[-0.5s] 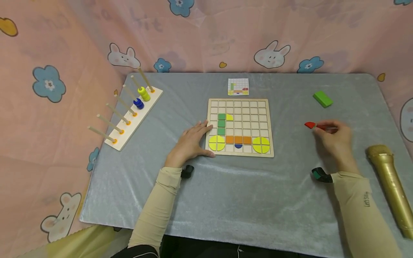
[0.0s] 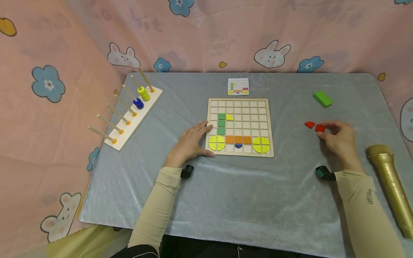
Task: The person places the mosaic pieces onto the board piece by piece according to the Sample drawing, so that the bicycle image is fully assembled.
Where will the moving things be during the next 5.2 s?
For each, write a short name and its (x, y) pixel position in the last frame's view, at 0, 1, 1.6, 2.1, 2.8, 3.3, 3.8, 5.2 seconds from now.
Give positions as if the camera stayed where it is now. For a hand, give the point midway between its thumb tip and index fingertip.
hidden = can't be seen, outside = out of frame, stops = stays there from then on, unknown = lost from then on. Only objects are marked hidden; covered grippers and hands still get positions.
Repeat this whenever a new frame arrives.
red square mosaic piece: (320, 128) (297, 123) (269, 129) (264, 132) stops
red quarter-circle mosaic piece: (310, 125) (310, 125) (310, 125) (310, 125) (310, 125) (310, 125) (309, 125) (270, 123)
right hand: (325, 127) (301, 123) (273, 129) (269, 132) (285, 127) (312, 124) (312, 123) (277, 122)

